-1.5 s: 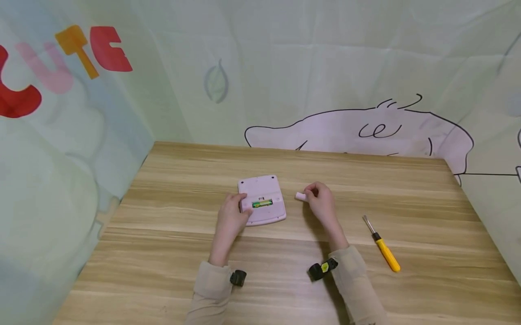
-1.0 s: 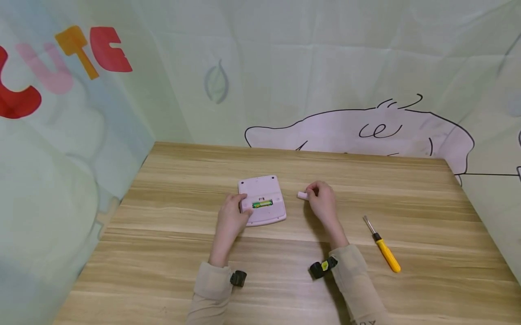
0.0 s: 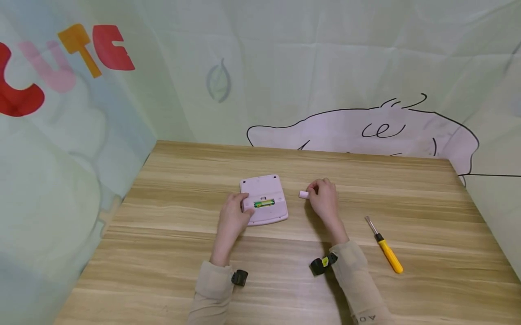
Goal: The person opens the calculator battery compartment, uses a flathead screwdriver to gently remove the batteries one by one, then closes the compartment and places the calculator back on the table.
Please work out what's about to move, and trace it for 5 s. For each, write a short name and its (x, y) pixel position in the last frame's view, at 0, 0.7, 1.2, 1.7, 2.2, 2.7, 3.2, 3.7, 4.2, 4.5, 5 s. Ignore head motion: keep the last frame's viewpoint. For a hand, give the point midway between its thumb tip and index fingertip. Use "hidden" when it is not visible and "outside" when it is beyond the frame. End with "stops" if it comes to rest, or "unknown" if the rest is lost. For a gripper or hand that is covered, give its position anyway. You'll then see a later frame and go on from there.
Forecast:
right hand: (299, 188) (299, 188) (299, 187) (299, 187) (301, 188) (305, 190) (318, 197) (321, 200) (327, 203) (333, 206) (341, 212)

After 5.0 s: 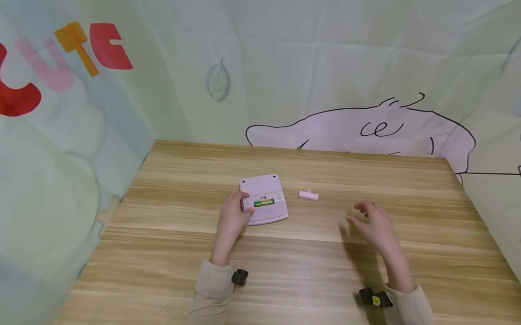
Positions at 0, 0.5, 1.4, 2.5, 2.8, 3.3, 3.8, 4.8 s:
yellow-handled screwdriver: (391, 251) (391, 251) (391, 251) (383, 241) (383, 241) (383, 241) (383, 241) (377, 239)
right hand: (341, 211) (351, 217) (367, 229) (369, 241) (369, 241) (369, 242) (368, 241) (359, 238)

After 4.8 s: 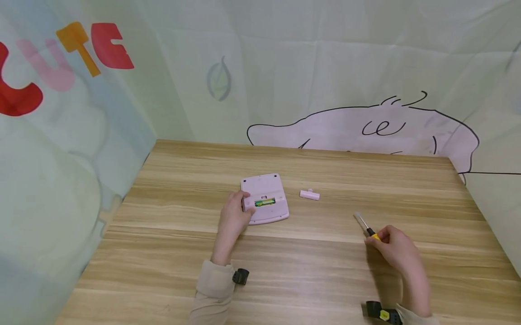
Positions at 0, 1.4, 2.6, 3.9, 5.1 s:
yellow-handled screwdriver: (377, 238) (363, 233) (352, 226) (340, 223) (329, 222)
right hand: (361, 238) (349, 233) (339, 226) (326, 222) (317, 220)

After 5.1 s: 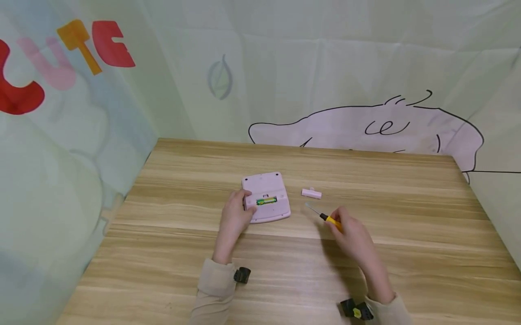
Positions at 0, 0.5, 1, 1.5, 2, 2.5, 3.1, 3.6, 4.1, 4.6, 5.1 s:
yellow-handled screwdriver: (331, 221) (323, 221) (315, 221) (306, 219) (302, 218) (300, 214) (298, 212) (293, 208) (288, 204) (281, 201) (291, 197)
right hand: (319, 219) (311, 220) (302, 219) (294, 218) (289, 217) (288, 215) (285, 214) (282, 211) (280, 206) (276, 198) (278, 200)

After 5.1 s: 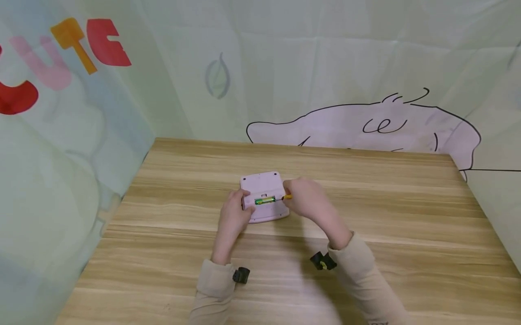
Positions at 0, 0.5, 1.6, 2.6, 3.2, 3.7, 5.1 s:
yellow-handled screwdriver: (289, 197) (294, 197) (302, 205) (304, 207) stops
right hand: (276, 200) (280, 201) (289, 207) (291, 208) stops

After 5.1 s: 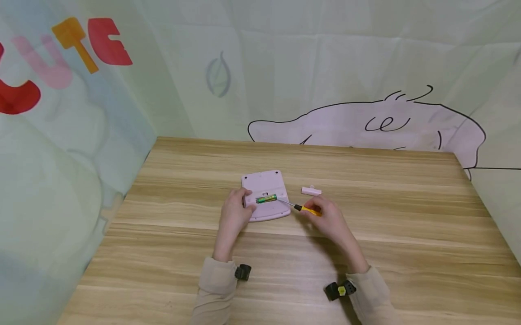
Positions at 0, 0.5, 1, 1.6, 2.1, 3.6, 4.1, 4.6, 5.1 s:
yellow-handled screwdriver: (306, 209) (310, 211) (318, 212) (328, 211) (339, 208) (368, 209) stops
right hand: (292, 210) (297, 211) (304, 212) (316, 211) (325, 208) (355, 208) (358, 211) stops

